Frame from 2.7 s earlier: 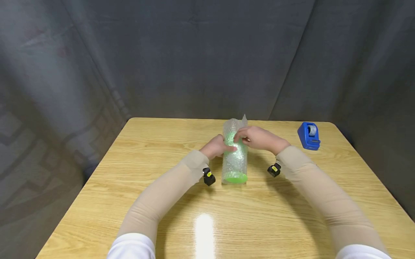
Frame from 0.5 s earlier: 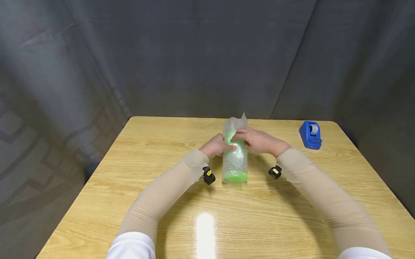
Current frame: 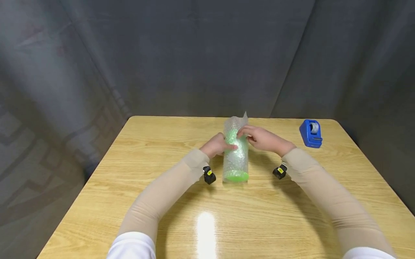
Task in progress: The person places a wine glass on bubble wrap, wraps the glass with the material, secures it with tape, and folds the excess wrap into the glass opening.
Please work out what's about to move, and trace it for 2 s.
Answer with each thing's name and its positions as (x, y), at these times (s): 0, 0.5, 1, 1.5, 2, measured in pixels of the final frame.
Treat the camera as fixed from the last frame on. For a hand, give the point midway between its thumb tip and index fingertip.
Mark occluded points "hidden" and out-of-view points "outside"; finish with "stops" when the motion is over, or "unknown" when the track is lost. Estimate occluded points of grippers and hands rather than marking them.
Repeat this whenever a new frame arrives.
green wine glass in bubble wrap: (236, 150) (236, 150) (237, 150) (237, 150) (244, 120)
left hand: (237, 147) (236, 145) (237, 145) (239, 147) (239, 123)
right hand: (247, 139) (249, 131) (244, 143) (245, 144) (255, 121)

